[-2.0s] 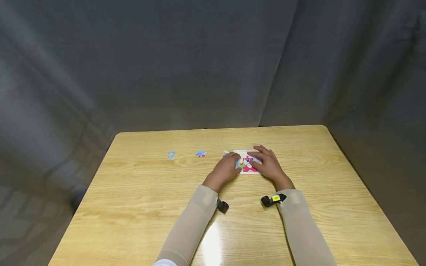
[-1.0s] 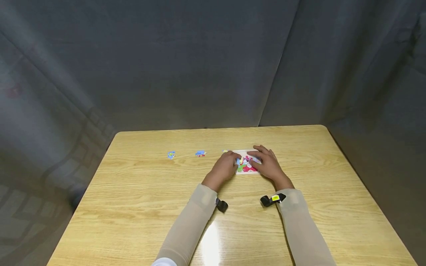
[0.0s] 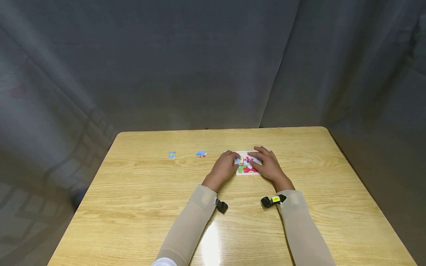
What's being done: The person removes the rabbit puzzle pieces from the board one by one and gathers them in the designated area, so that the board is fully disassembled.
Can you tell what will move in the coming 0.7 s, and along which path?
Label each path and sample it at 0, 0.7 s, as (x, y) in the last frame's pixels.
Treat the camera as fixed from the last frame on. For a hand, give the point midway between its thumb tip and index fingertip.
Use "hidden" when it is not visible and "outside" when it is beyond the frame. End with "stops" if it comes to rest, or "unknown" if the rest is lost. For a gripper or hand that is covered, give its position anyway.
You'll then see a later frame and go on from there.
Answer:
blue puzzle piece with yellow stripe: (240, 162) (225, 163)
left hand: (242, 162) (224, 164)

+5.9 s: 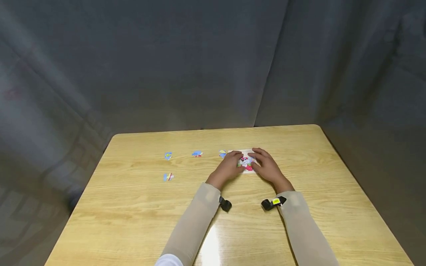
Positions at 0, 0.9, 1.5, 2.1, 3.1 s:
pink and white rabbit face puzzle piece: (244, 160) (244, 160) (243, 159) (243, 158) (233, 162)
left hand: (247, 162) (247, 161) (247, 160) (245, 159) (234, 161)

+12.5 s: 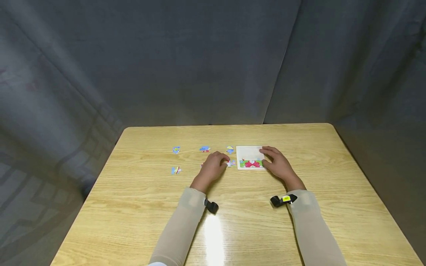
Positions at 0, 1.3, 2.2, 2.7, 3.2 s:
left hand: (230, 163) (246, 161) (248, 164) (248, 163) (248, 160)

